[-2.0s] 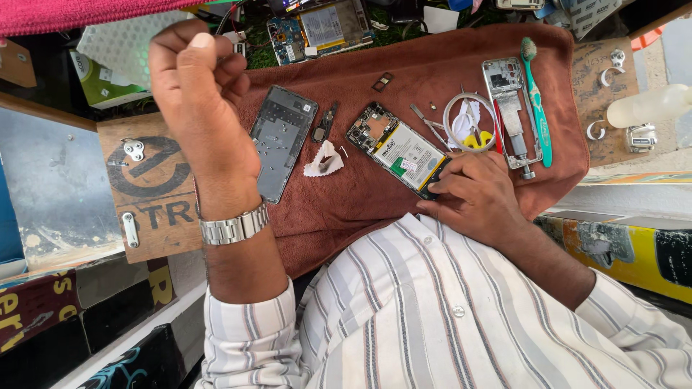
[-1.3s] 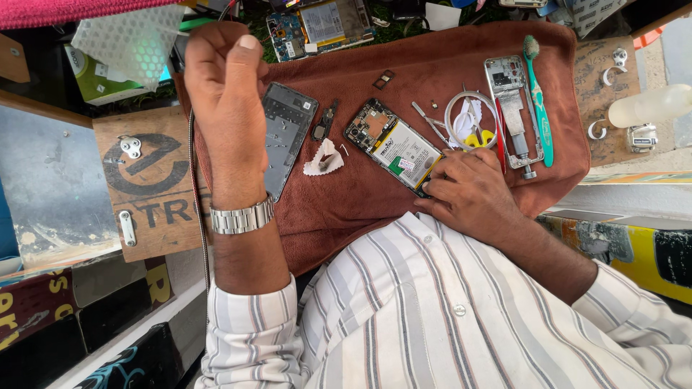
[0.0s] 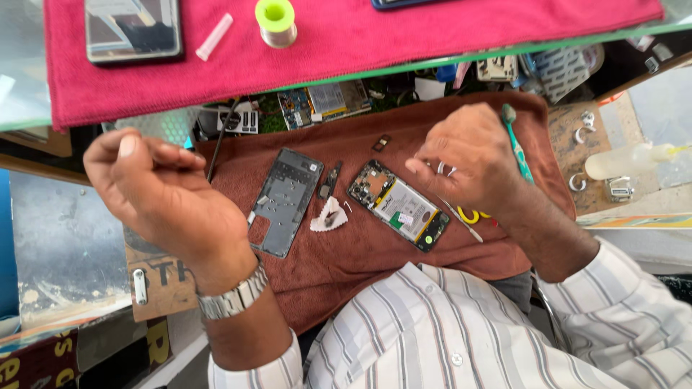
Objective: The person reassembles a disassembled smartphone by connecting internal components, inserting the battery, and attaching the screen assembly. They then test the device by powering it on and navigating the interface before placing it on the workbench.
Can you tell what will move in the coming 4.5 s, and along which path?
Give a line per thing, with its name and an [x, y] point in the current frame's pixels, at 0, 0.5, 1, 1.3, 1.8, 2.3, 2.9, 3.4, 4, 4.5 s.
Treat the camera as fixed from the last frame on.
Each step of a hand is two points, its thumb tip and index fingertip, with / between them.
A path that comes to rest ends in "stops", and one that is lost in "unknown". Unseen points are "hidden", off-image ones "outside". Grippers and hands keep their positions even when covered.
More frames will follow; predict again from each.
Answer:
clear plastic sleeve: hidden hidden hidden [389, 194] [413, 219] [417, 211] [392, 215] [399, 209] [404, 219] [397, 174]
black phone mid-frame: hidden hidden hidden [388, 179] [403, 202] [410, 198] [387, 199] [394, 193] [399, 210] [421, 208]
smooth grey phone back cover: hidden hidden hidden [393, 193] [406, 215] [413, 211] [390, 210] [397, 202] [403, 215] [426, 216]
small zip bag with camera lens cover: hidden hidden hidden [375, 161] [391, 184] [402, 178] [374, 175] hidden hidden hidden
left hand: [132, 139]/[138, 139] [223, 143]/[234, 133] [280, 129]/[287, 105] [332, 139]/[394, 110] [346, 148]/[405, 126] [384, 161]/[430, 147] [332, 147]/[403, 127] [335, 152]/[392, 135] [333, 152]/[371, 150] [388, 158]/[408, 144]

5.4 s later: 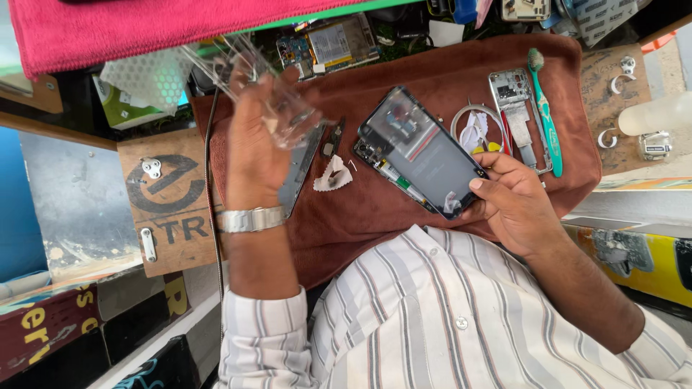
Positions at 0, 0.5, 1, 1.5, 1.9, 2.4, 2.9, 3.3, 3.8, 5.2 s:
clear plastic sleeve: [259, 89] [240, 112] [248, 112] stops
black phone mid-frame: [422, 153] [423, 138] [414, 143] [434, 123] [467, 98] [474, 96] [480, 91] [461, 100] [426, 139] [411, 149]
smooth grey phone back cover: [426, 160] [427, 147] [417, 150] [438, 127] [468, 105] [476, 103] [481, 98] [464, 107] [429, 143] [412, 154]
small zip bag with camera lens cover: [405, 128] [407, 119] [404, 141] [430, 151] [469, 189] [469, 191] [454, 181] [406, 133] [365, 167] hidden
left hand: [266, 81]/[269, 61] [232, 114]/[173, 75] [393, 152]/[378, 119] [402, 172]/[406, 171] [438, 217]/[440, 213] [437, 210]/[442, 210] [421, 189]/[420, 185] [384, 134]/[382, 116] [361, 165]/[366, 136] [424, 168]/[411, 97]
right hand: [477, 180]/[467, 161] [462, 181]/[464, 161] [445, 191]/[449, 172] [472, 173]/[478, 155] [481, 153]/[476, 143] [458, 158]/[495, 139] [461, 159]/[496, 135] [460, 158]/[482, 134] [447, 166]/[451, 153] [447, 201]/[449, 192]

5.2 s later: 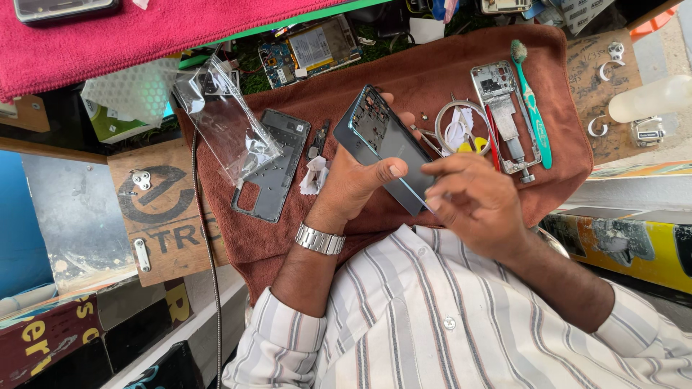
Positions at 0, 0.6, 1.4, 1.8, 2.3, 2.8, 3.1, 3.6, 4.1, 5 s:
black phone mid-frame: [389, 149] [465, 101] [350, 173] [368, 196] [371, 199] [373, 200] [378, 200] [410, 180] [423, 181] [427, 193]
smooth grey phone back cover: [391, 155] [329, 203] [336, 238] stops
tiny flex cable component: hidden hidden hidden hidden hidden hidden [443, 114] [464, 146] [461, 141] [445, 151]
left hand: [400, 169]/[388, 98] [337, 185]/[332, 161] [280, 108]/[340, 68] [299, 114]/[390, 90] [294, 109]/[386, 83] [306, 110]/[393, 82] [352, 139]/[394, 91] [393, 151]/[412, 122] [415, 139]/[423, 101] [435, 158]/[441, 119]
right hand: [429, 200]/[430, 190] [492, 146]/[491, 141] [474, 145]/[472, 144] [483, 135]/[479, 121] [431, 130]/[432, 120] [426, 123]/[434, 121] [450, 120]/[451, 113] [482, 150]/[481, 137] [474, 147]/[479, 135] [453, 161]/[460, 146]

